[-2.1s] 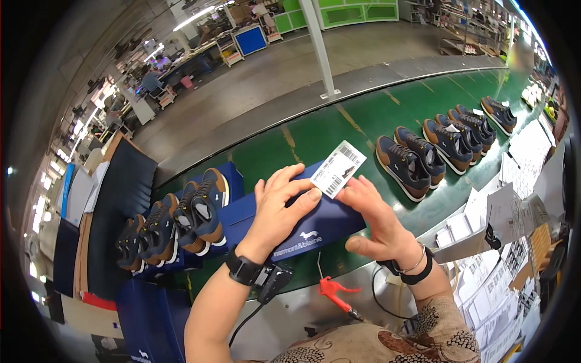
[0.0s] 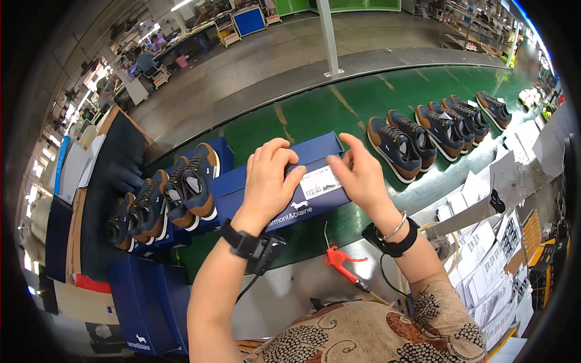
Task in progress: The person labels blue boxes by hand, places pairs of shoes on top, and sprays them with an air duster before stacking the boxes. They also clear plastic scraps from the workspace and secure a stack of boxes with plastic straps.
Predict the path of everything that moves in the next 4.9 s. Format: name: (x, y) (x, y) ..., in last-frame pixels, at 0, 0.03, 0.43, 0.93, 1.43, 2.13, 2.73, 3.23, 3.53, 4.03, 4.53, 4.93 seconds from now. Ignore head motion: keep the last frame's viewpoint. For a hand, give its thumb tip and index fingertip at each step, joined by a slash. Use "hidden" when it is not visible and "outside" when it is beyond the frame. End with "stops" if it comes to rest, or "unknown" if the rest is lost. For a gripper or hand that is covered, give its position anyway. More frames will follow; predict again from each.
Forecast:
blue shoe box: (281, 186) (282, 186) (279, 187) (259, 179) (285, 167) (269, 163) (260, 157) (230, 195) stops
blue shoe box: (141, 304) (141, 304) (141, 304) (141, 304) (141, 304) (141, 304) (141, 304) (141, 304) (141, 304) (141, 304) (218, 246) (264, 210)
pair of navy and brown sneakers: (401, 145) (401, 145) (401, 145) (401, 145) (401, 145) (401, 145) (388, 147) (354, 166) (234, 163) (204, 177) stops
red air duster gun: (343, 263) (343, 263) (343, 263) (335, 259) (421, 157) (373, 219) (355, 239) stops
white barcode label: (320, 181) (322, 181) (317, 187) (242, 152) hidden hidden hidden hidden hidden hidden hidden hidden
left hand: (306, 174)/(292, 164) (307, 177)/(294, 162) (312, 197)/(299, 151) (228, 147)/(212, 137) (289, 235)/(287, 215) (262, 232)/(257, 211) (256, 225)/(251, 205) (256, 237)/(248, 221) (202, 286)/(188, 277) (164, 347)/(143, 345) unknown
right hand: (331, 162)/(343, 137) (332, 162)/(344, 138) (345, 184)/(355, 160) (343, 275)/(342, 251) (405, 167)/(411, 165) (366, 233)/(376, 219) (397, 183)/(393, 163) (367, 178)/(359, 166) (260, 181)/(252, 171) (254, 197)/(246, 182) (375, 192)/(377, 188) (399, 166)/(397, 168)

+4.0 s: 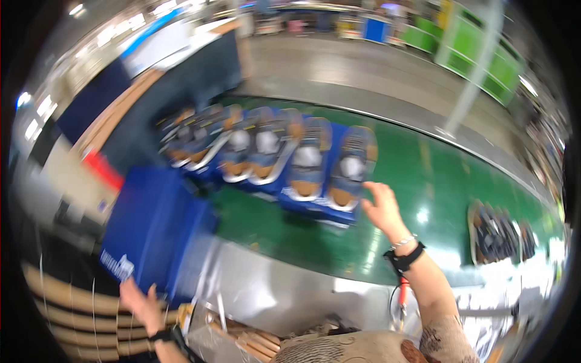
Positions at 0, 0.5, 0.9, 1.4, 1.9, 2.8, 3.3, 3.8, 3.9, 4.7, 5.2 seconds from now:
blue shoe box: (145, 227) (257, 233) (378, 224) (410, 211) (423, 220) (441, 256) (441, 252) (447, 249) (449, 250) (455, 264) (445, 232)
white barcode label: (502, 222) (502, 222) (502, 222) (502, 207) (500, 188) (495, 268) (486, 266) (485, 264) (485, 265) (484, 272) (489, 213)
right hand: (364, 202)/(365, 184) (439, 254)/(440, 251) (464, 244)/(461, 244) (489, 216)/(484, 220) (490, 196)/(483, 191) (477, 254)/(484, 232) (468, 249)/(472, 237) (466, 248)/(472, 237) (464, 250)/(474, 235) (460, 253)/(483, 237) (462, 255)/(464, 251)

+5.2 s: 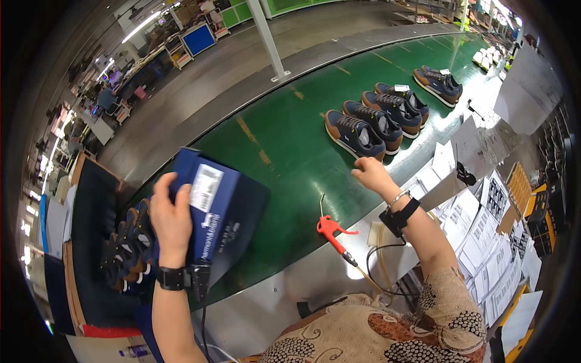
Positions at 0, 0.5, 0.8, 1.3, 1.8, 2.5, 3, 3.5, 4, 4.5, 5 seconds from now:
blue shoe box: (216, 222) (227, 190) (224, 189) (207, 210) stops
blue shoe box: (167, 338) (167, 338) (167, 338) (167, 338) (167, 338) (167, 338) (167, 338) (167, 338) (175, 341) (174, 341) (275, 270)
pair of navy and brown sneakers: (363, 132) (360, 135) (363, 137) (219, 180) (214, 201) (210, 201) (216, 200) (208, 205) (200, 206) stops
red air duster gun: (331, 232) (331, 232) (331, 232) (331, 232) (337, 228) (281, 225) (219, 188) (287, 233) (321, 251) (335, 249) (359, 233)
left hand: (189, 190)/(176, 176) (260, 233)/(249, 214) (261, 228)/(249, 208) (222, 209)/(208, 203) (212, 224)/(204, 223) (214, 228)/(203, 224) (213, 226)/(205, 224) (205, 236)/(204, 235) (220, 360)/(197, 361) (188, 362)/(175, 355) (182, 297)/(162, 287)
right hand: (353, 172)/(356, 165) (380, 145)/(388, 134) (374, 144)/(381, 138) (244, 193)/(250, 182) (343, 244)/(348, 217) (300, 233)/(301, 219) (242, 190)/(251, 182) (306, 248)/(303, 233) (334, 254)/(331, 233) (349, 248)/(348, 240) (357, 239)/(360, 230)

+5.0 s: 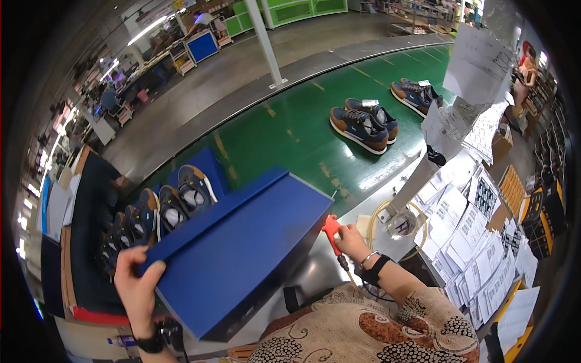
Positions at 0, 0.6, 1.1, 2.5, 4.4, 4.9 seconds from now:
blue shoe box: (241, 254) (273, 164) (285, 166) (280, 181) (259, 190) (241, 171)
red air duster gun: (333, 231) (338, 226) (338, 226) (338, 226) (338, 226) (343, 182)
white barcode label: (369, 103) (369, 103) (367, 110) (314, 164) (288, 167) (266, 151)
left hand: (159, 271)/(142, 261) (274, 150)/(262, 126) (271, 163)/(261, 136) (303, 182)/(293, 183) (270, 170)/(256, 148) (235, 155)/(223, 146)
right hand: (336, 239)/(339, 230) (353, 127)/(351, 128) (374, 107)/(382, 106) (326, 159)/(323, 137) (336, 227)/(343, 195) (349, 205)/(350, 178)

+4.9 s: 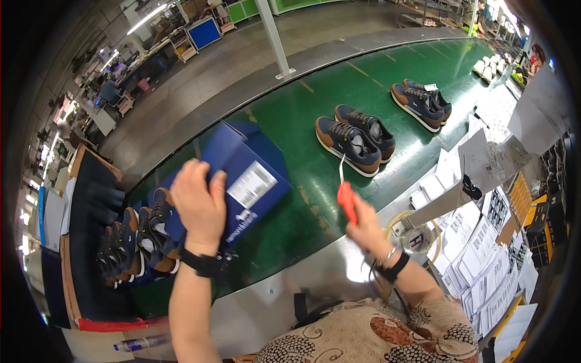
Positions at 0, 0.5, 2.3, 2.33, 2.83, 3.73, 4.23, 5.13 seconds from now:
blue shoe box: (231, 186) (261, 176) (245, 192) stops
pair of navy and brown sneakers: (355, 140) (355, 140) (344, 157) (340, 156) (228, 201) (202, 214) stops
red air duster gun: (347, 201) (368, 186) (339, 245) stops
left hand: (221, 175)/(206, 165) (263, 242)/(258, 224) (275, 258)/(263, 244) (276, 264)/(264, 251) (282, 320)/(274, 316) outside outside unknown
right hand: (351, 221)/(355, 192) (365, 198)/(371, 182) (361, 158)/(356, 150) (357, 154)/(351, 146) (258, 178)/(245, 167) (264, 339)/(251, 334) outside outside

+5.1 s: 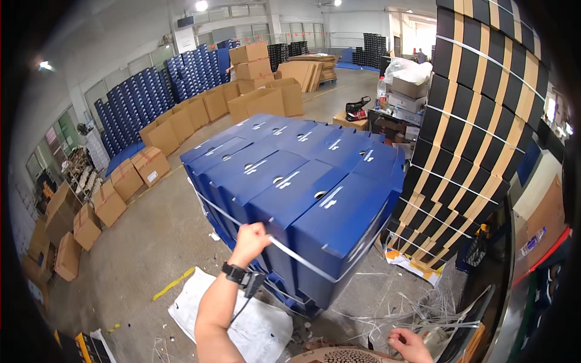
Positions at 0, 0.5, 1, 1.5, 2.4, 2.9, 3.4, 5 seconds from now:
strapped bundle of blue boxes: (295, 200) (319, 195) (351, 197) (444, 186) hidden hidden hidden (550, 265)
left hand: (270, 237)/(260, 240) (391, 201)/(376, 209) (425, 204)/(404, 214) (541, 267)/(520, 287) unknown
right hand: (390, 340)/(392, 331) (350, 280)/(350, 276) (379, 275)/(375, 272) (449, 309)/(445, 286) unknown

